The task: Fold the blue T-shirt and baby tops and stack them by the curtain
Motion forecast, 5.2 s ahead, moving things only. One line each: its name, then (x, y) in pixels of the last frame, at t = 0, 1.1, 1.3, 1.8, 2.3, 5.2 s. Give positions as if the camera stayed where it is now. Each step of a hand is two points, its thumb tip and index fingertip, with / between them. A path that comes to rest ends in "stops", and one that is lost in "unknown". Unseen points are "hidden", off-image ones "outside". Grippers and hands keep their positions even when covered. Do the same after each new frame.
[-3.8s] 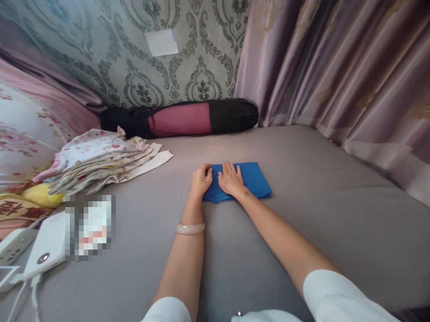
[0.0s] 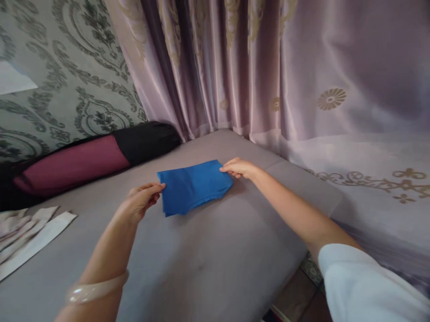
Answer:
blue T-shirt: (193, 187) (253, 155) (252, 157) (250, 159) (254, 158) hidden
right hand: (221, 171)/(223, 171) (269, 141)/(268, 143) (270, 147)/(268, 146) (259, 150)/(262, 148) (272, 151)/(274, 150) (204, 195)/(203, 188)

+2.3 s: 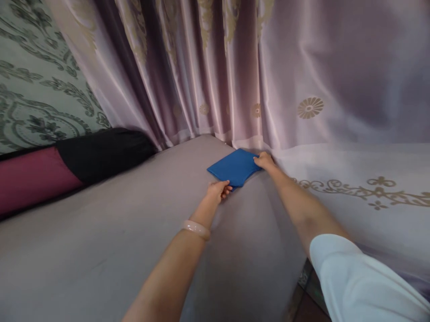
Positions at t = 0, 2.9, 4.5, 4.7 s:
right hand: (254, 158)/(256, 157) (181, 217)/(180, 206) (135, 276)/(132, 257) (134, 276)/(131, 257)

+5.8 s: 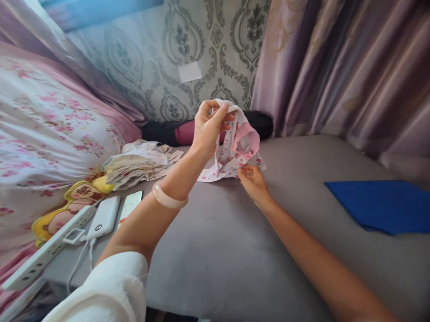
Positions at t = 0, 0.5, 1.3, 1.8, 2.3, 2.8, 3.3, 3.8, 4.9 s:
white baby top with pink hearts: (232, 150) (222, 159) (276, 177) (242, 169) (252, 140) (245, 213) (246, 171) (248, 148) (244, 223)
left hand: (228, 103)/(221, 107) (197, 116)/(193, 123) (205, 150)/(205, 150) (190, 101)/(187, 108) (201, 106)/(198, 108) (206, 126)/(198, 122) (211, 128)/(210, 130) (196, 105)/(197, 114) (205, 160)/(204, 162)
right hand: (238, 169)/(241, 167) (249, 161)/(249, 164) (327, 117)/(322, 124) (324, 100)/(322, 106) (308, 97)/(307, 105) (314, 120)/(316, 128) (319, 124)/(307, 130) (301, 100)/(298, 109) (284, 153)/(284, 157)

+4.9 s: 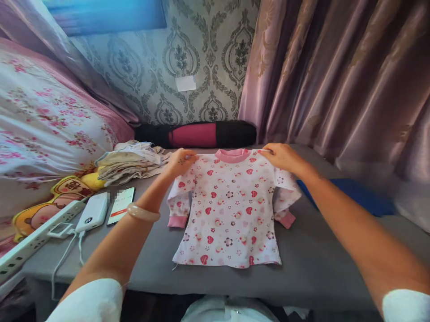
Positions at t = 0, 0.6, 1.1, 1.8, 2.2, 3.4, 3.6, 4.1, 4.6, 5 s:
white baby top with pink hearts: (230, 207) (229, 213) (226, 200) (225, 204) (228, 201) (223, 199) (224, 199) (222, 200) (224, 195) (223, 192)
left hand: (198, 157)/(197, 160) (204, 168)/(205, 170) (205, 162)/(205, 163) (214, 163)/(212, 164) (229, 165)/(229, 167) (252, 172)/(251, 167) (252, 172)/(252, 167) (256, 174)/(254, 168) (261, 183)/(256, 178) (269, 225)/(265, 220)
right hand: (261, 152)/(262, 156) (250, 167)/(251, 169) (246, 161)/(246, 163) (245, 162)/(246, 164) (261, 162)/(259, 169) (293, 170)/(293, 167) (301, 162)/(296, 159) (301, 166)/(298, 165) (266, 171)/(259, 171) (263, 177)/(257, 178)

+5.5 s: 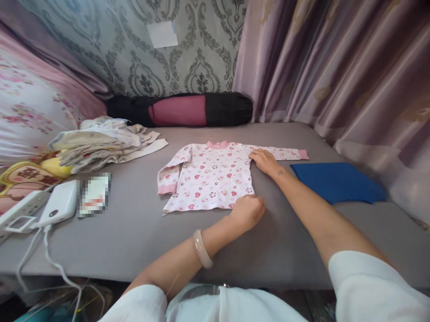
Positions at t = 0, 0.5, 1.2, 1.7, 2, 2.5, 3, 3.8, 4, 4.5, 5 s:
left hand: (264, 204)/(260, 208) (240, 198)/(242, 200) (162, 176)/(158, 173) unknown
right hand: (255, 159)/(250, 161) (225, 174)/(228, 164) (225, 175)/(228, 165) (218, 165)/(222, 166) (198, 154)/(197, 153) (183, 156)/(188, 148) (182, 156)/(188, 148) (227, 174)/(229, 165) (221, 189)/(221, 176) (235, 187)/(239, 174) (240, 166)/(244, 157)

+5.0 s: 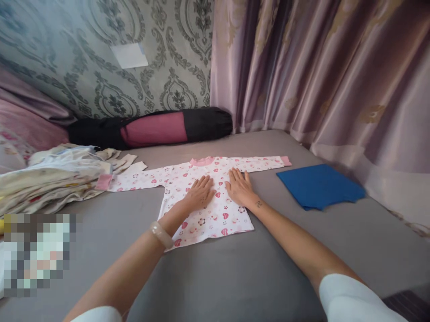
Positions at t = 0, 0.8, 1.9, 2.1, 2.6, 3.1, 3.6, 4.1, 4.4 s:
left hand: (214, 190)/(212, 180) (239, 169)/(234, 161) (237, 170)/(232, 162) (238, 170)/(234, 161) (240, 169)/(234, 159) (230, 168)/(228, 156) (181, 173)/(182, 168) (177, 168)/(180, 164) (183, 172)/(182, 165)
right hand: (227, 182)/(230, 171) (259, 163)/(260, 159) unknown

